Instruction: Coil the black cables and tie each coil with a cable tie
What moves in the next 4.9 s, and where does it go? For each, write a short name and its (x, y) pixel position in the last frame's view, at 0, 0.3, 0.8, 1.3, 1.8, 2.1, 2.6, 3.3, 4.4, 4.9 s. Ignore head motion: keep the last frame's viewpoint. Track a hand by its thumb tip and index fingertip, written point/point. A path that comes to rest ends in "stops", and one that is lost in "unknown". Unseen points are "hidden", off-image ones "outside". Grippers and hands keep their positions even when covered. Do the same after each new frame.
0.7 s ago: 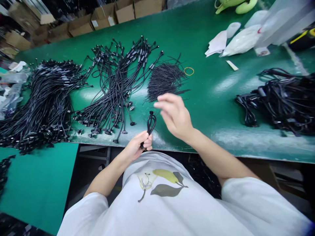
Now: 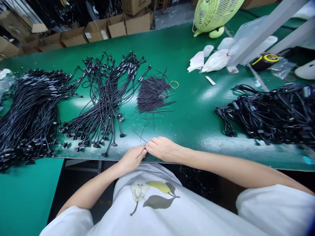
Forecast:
coiled black cable: (143, 154) (145, 158) (132, 138) (142, 135) (145, 134) (137, 133) (136, 150) (144, 141) hidden hidden
thin black cable tie: hidden hidden (156, 122) hidden hidden hidden hidden (145, 142) hidden hidden
long black cable: hidden hidden hidden hidden hidden hidden hidden (111, 110) (110, 104) (94, 114)
left hand: (145, 150)/(144, 157) (144, 158)/(142, 164) (133, 141)/(136, 138) (137, 143)/(142, 135) (143, 144)/(143, 133) (134, 128)/(142, 128) (137, 133)/(147, 139) (147, 145)/(152, 139) (123, 132)/(125, 130) (98, 122)/(104, 120)
right hand: (150, 150)/(153, 152) (148, 154)/(149, 153) (155, 126)/(157, 126) (139, 150)/(139, 147) (141, 144)/(143, 142) (139, 135)/(141, 138) (140, 147)/(142, 150) (147, 144)/(148, 145) unknown

